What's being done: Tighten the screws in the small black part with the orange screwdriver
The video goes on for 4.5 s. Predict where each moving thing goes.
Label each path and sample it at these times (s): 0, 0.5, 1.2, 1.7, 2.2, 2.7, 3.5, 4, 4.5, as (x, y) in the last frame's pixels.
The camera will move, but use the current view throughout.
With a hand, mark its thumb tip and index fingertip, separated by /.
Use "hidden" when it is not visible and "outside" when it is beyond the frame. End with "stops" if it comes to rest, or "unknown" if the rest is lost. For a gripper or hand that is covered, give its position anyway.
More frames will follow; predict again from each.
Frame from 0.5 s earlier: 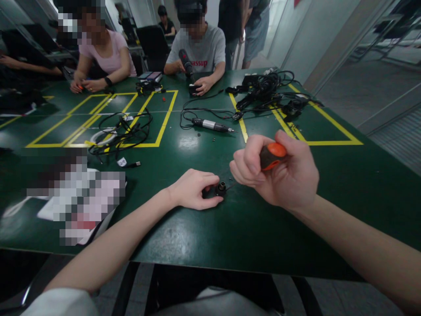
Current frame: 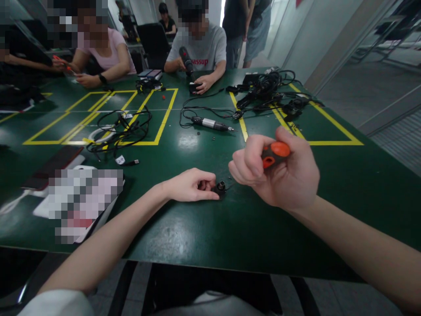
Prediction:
orange and black screwdriver: (271, 156) (271, 157) (260, 154) (261, 156) (260, 159) (258, 159) (265, 160) stops
left hand: (241, 201)/(224, 195) (240, 197)/(234, 191) (237, 194)/(239, 185) (237, 196)/(236, 187) (236, 194)/(236, 189) (237, 194)/(236, 189) (237, 194)/(239, 187) stops
right hand: (307, 113)/(282, 174) (308, 112)/(281, 175) (303, 128)/(274, 151) (306, 132)/(276, 155) (301, 139)/(275, 160) (298, 137)/(276, 163) (311, 127)/(279, 161) (311, 135)/(285, 159) (309, 134)/(284, 164)

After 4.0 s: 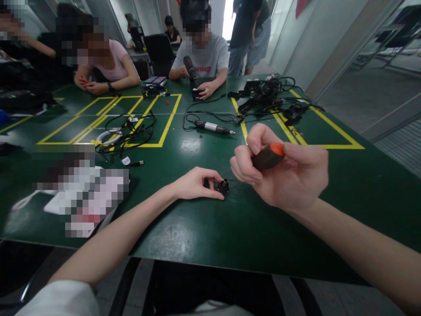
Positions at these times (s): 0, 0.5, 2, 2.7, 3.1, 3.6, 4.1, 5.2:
orange and black screwdriver: (265, 158) (265, 159) (269, 160) (275, 160) (272, 158) (274, 158) (271, 160) (278, 158)
right hand: (303, 136)/(282, 158) (303, 135)/(282, 163) (307, 132)/(283, 168) (298, 127)/(284, 174) (296, 126)/(281, 167) (300, 121)/(283, 165) (306, 127)/(284, 168) (308, 124)/(288, 170)

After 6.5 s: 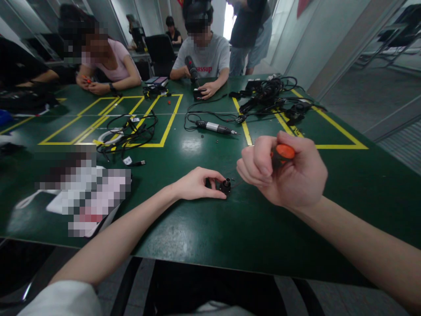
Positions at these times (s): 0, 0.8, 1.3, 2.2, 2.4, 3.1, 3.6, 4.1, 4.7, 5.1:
orange and black screwdriver: (280, 158) (276, 158) (274, 156) (271, 157) (274, 157) (269, 156) (271, 155) (274, 158) stops
right hand: (303, 123)/(292, 172) (301, 128)/(285, 170) (303, 120)/(285, 172) (308, 125)/(283, 163) (313, 118)/(284, 167) (310, 129)/(286, 155) (314, 123)/(288, 157) (305, 126)/(286, 163) (308, 120)/(284, 172) (305, 122)/(284, 168)

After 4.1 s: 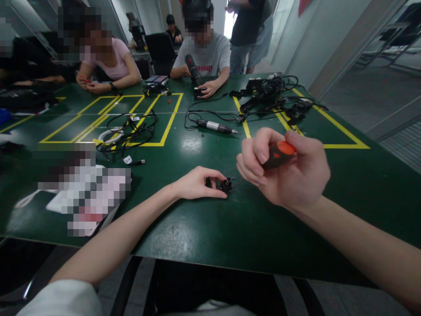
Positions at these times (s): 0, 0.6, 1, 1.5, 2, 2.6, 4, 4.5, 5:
orange and black screwdriver: (276, 156) (278, 158) (276, 156) (276, 155) (277, 158) (270, 156) (254, 160) (253, 162) (259, 165)
right hand: (307, 124)/(287, 162) (310, 118)/(285, 171) (308, 120)/(286, 166) (323, 111)/(284, 169) (316, 113)/(284, 167) (298, 142)/(278, 158) (257, 179)/(253, 171) (250, 179)/(251, 176) (248, 180)/(249, 177)

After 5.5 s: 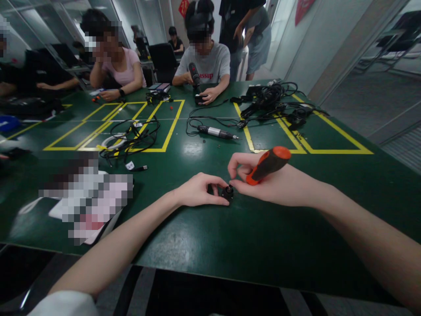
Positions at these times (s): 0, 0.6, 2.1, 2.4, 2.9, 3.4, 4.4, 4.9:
orange and black screwdriver: (262, 169) (255, 168) (257, 166) (264, 169) (264, 168) (265, 170) (258, 198) (257, 199)
left hand: (249, 207)/(247, 196) (248, 206)/(248, 194) (249, 207)/(248, 195) (248, 206)/(245, 197) (248, 206)/(246, 197) (248, 206)/(245, 198) (250, 200)/(243, 199) (248, 199)/(236, 199)
right hand: (250, 187)/(252, 183) (252, 187)/(253, 182) (252, 185)/(254, 181) (249, 186)/(255, 184) (249, 185)/(255, 184) (249, 188)/(254, 187) (251, 192)/(253, 193) (251, 192)/(250, 194)

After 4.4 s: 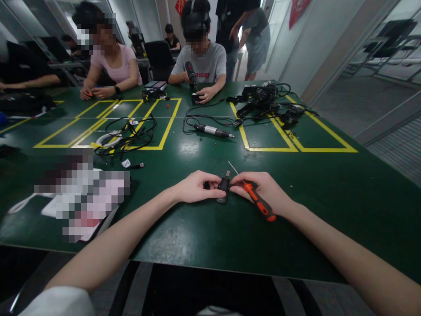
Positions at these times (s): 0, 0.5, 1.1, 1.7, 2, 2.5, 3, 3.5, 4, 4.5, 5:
orange and black screwdriver: (254, 195) (253, 196) (254, 198) (252, 194) (251, 194) (259, 182) (300, 168) (245, 154) (241, 154) (243, 159) (242, 161)
small black part: (222, 188) (222, 187) (223, 187) (216, 180) (216, 184) (216, 183) (219, 184) stops
left hand: (246, 196)/(240, 196) (245, 195)/(233, 195) (244, 197)/(232, 196) (241, 190)/(231, 183) (244, 201)/(227, 187) (236, 193)/(232, 186) (242, 194)/(236, 184) (242, 194)/(234, 188) (243, 195)/(233, 189) (245, 198)/(228, 189) (245, 198)/(232, 189)
right hand: (248, 188)/(250, 190) (248, 189)/(247, 191) (252, 186)/(252, 194) (256, 184)/(259, 191) (254, 183)/(257, 189) (259, 175)/(257, 175) (272, 165)/(266, 174) (232, 170)/(246, 186) (231, 170)/(246, 184) (237, 180)/(254, 182) (242, 183)/(244, 177)

